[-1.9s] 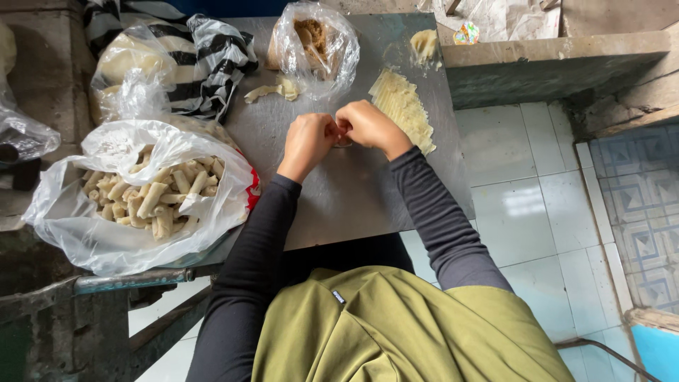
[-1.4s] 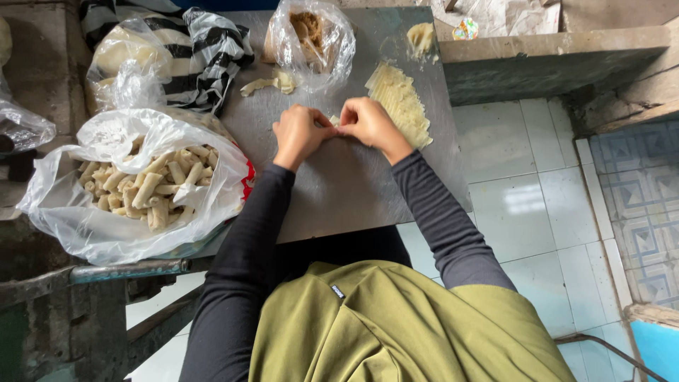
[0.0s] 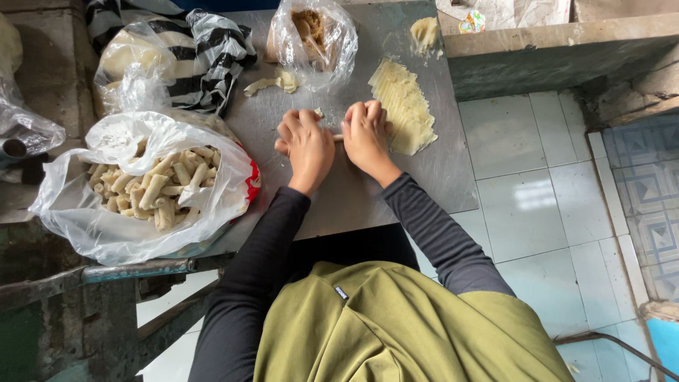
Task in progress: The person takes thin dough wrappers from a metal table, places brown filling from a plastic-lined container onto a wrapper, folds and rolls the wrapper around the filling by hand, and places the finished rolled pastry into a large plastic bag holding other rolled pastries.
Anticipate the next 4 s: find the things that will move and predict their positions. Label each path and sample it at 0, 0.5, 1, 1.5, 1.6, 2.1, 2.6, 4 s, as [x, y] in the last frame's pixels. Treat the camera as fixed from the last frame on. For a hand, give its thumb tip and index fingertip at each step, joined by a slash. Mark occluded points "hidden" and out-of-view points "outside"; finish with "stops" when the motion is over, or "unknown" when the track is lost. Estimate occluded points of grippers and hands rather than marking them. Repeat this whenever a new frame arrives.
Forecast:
thin dough wrapper: [337, 137] [336, 122] hidden hidden hidden hidden hidden hidden
thin dough wrapper: hidden hidden hidden [397, 140] [407, 135] [354, 137] [347, 133] [347, 133]
left hand: [326, 132]/[315, 118] [336, 129]/[330, 123] [158, 170]/[153, 174] [384, 162]/[389, 146] [395, 155]/[399, 145] [339, 120]/[348, 125] [333, 141]/[329, 136] [300, 51]/[268, 42]
right hand: [342, 125]/[350, 116] [402, 123]/[405, 120] [405, 154]/[408, 149] [405, 139]/[407, 138] [415, 132]/[415, 133] [390, 101]/[392, 104] [326, 59]/[334, 50] [348, 11]/[344, 12]

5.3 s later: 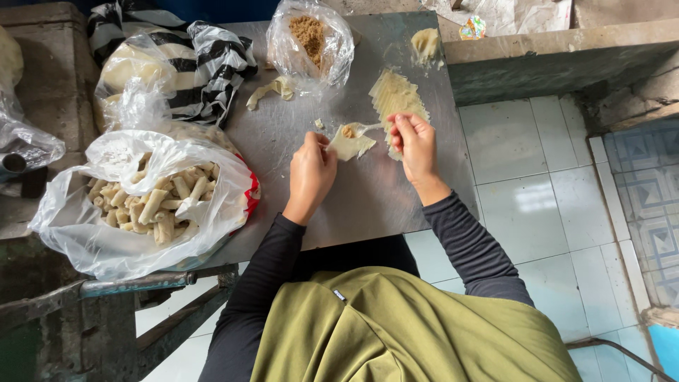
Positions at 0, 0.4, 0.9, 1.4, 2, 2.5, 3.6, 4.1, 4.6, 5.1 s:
small white plastic spoon: [363, 128] [358, 143] [369, 144] [317, 53] stops
thin dough wrapper: [350, 143] [348, 145] [348, 144] [353, 143] [351, 143] [352, 143] [345, 137] [341, 137] [340, 132] [343, 131]
left hand: [331, 150]/[323, 143] [325, 146]/[318, 136] [326, 141]/[323, 135] [341, 150]/[335, 145] [346, 164]/[343, 153] [342, 162]/[344, 152] [341, 152]/[339, 147] [333, 139]/[336, 141] [341, 135]/[330, 133] [335, 134]/[332, 134]
right hand: [399, 117]/[390, 120] [380, 144]/[374, 142] [397, 155]/[390, 150] [323, 60]/[329, 25] [367, 144]/[372, 140] [370, 145]/[376, 137] [353, 146]/[349, 143] [348, 137]/[350, 133] [348, 135]/[356, 129] [348, 128]/[353, 127]

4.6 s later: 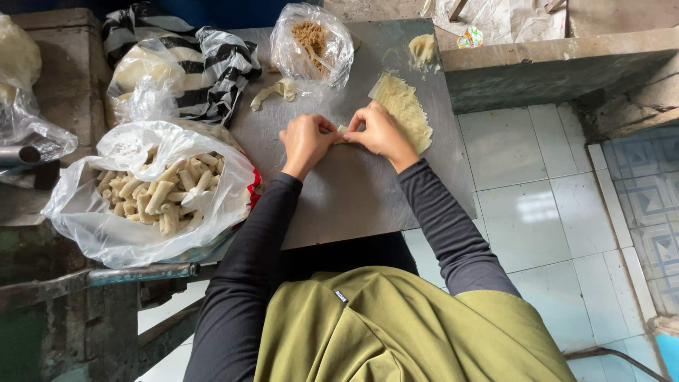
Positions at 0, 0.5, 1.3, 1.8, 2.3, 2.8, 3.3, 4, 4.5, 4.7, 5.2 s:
small white plastic spoon: [317, 59] [317, 59] [317, 59] [317, 59] [317, 59] [317, 59] [317, 59] [317, 59] [318, 58] [330, 43] [331, 50]
thin dough wrapper: [341, 135] [343, 133] [340, 118] [320, 164] hidden hidden hidden hidden hidden hidden hidden
thin dough wrapper: hidden hidden hidden hidden hidden [401, 149] [416, 125] [348, 146] stops
left hand: [341, 138]/[330, 137] [336, 137]/[333, 137] [335, 105]/[326, 103] [314, 171]/[305, 165] [279, 166]/[267, 161] [383, 153]/[383, 146] [393, 146]/[401, 137] [334, 149]/[328, 142] [344, 156]/[337, 141] [343, 156]/[337, 142] [338, 151]/[334, 140]
right hand: [349, 139]/[356, 133] [348, 132]/[353, 131] [346, 100]/[352, 98] [421, 128]/[422, 128] [404, 157]/[405, 146] [409, 155]/[406, 150] [422, 126]/[421, 125] [352, 128]/[352, 125] [325, 66]/[324, 56] [339, 44]/[335, 39] [349, 38]/[341, 40]

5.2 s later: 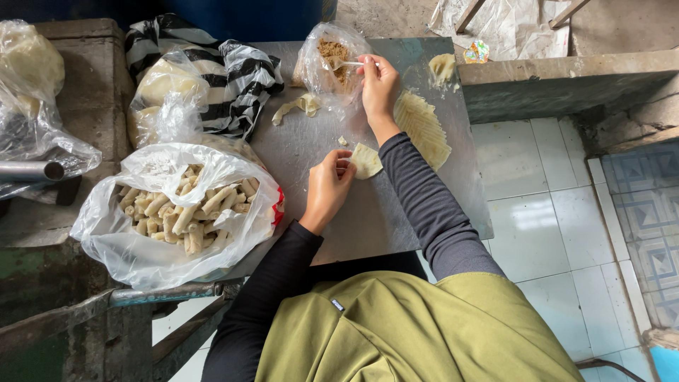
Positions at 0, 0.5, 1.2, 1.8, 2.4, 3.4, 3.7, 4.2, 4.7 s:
small white plastic spoon: [349, 64] [374, 92] [372, 167] [393, 122] [343, 72] stops
thin dough wrapper: [365, 161] [365, 161] [364, 161] [364, 162] [366, 161] [361, 158] [357, 151] stops
left hand: [352, 165]/[348, 154] [349, 166]/[344, 153] [348, 164]/[342, 150] [342, 169]/[344, 154] [358, 172]/[355, 170] [357, 168]/[353, 169] [357, 157]/[353, 160] [351, 164]/[348, 163] [350, 152]/[353, 147]
right hand: [367, 53]/[358, 53] [411, 93]/[402, 91] [395, 172]/[388, 168] [426, 129]/[416, 125] [381, 148]/[384, 141] [369, 177]/[364, 166] [363, 157]/[364, 151] [366, 164]/[367, 159] [361, 153]/[365, 148]

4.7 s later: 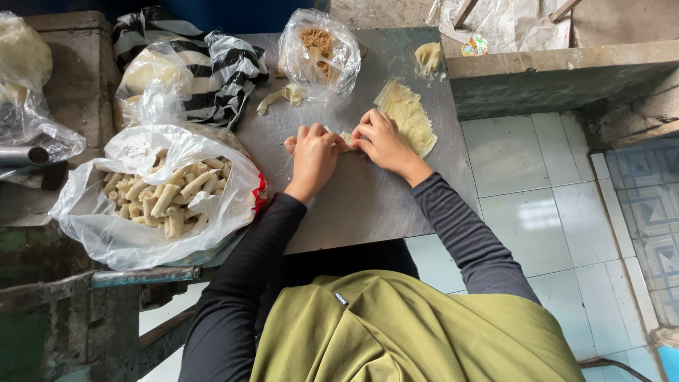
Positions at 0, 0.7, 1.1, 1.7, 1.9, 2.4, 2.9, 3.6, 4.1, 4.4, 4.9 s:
thin dough wrapper: [346, 141] [347, 137] [342, 126] [216, 197] hidden hidden hidden hidden hidden hidden hidden
thin dough wrapper: hidden hidden hidden hidden hidden hidden [398, 155] [409, 147] [355, 144] [360, 152] [360, 153]
left hand: [341, 145]/[344, 139] [338, 145]/[337, 140] [331, 105]/[326, 105] [215, 199]/[202, 191] [208, 162]/[175, 181] [385, 161]/[391, 154] [384, 164]/[387, 153] [399, 157]/[397, 144] [348, 139]/[355, 140] [346, 155]/[337, 148] [346, 157]/[342, 147]
right hand: [352, 145]/[356, 140] [355, 139]/[359, 136] [356, 103]/[360, 101] [432, 140]/[431, 139] [426, 139]/[427, 138] [400, 159]/[401, 152] [406, 155]/[409, 153] [423, 142]/[423, 141] [369, 137]/[369, 133] [369, 88]/[377, 73] [338, 56]/[337, 52]

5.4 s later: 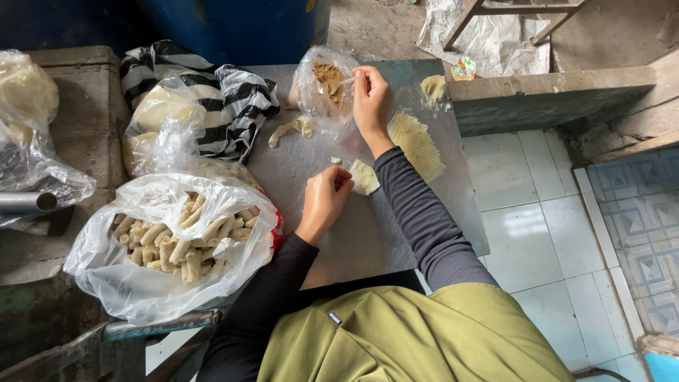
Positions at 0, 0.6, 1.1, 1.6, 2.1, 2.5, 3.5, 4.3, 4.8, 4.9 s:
small white plastic spoon: [346, 82] [367, 95] [380, 175] [376, 184] [351, 86] [339, 97] stops
thin dough wrapper: [364, 177] [364, 179] [362, 178] [360, 178] [363, 177] [363, 177] [358, 176] [353, 169] stops
left hand: [350, 183]/[346, 177] [346, 180]/[344, 173] [343, 177]/[341, 170] [339, 175]/[340, 169] [350, 182]/[348, 175] [357, 192]/[355, 187] [354, 193]/[354, 189] [347, 176]/[346, 176] [347, 178]/[346, 175] [346, 182]/[346, 181]
right hand: [358, 70]/[354, 71] [404, 92]/[396, 91] [406, 175]/[399, 172] [402, 192]/[397, 190] [365, 105]/[363, 87] [379, 180]/[384, 172] [364, 188]/[364, 178] [361, 182]/[359, 176] [355, 172]/[357, 169] [363, 182]/[361, 177]

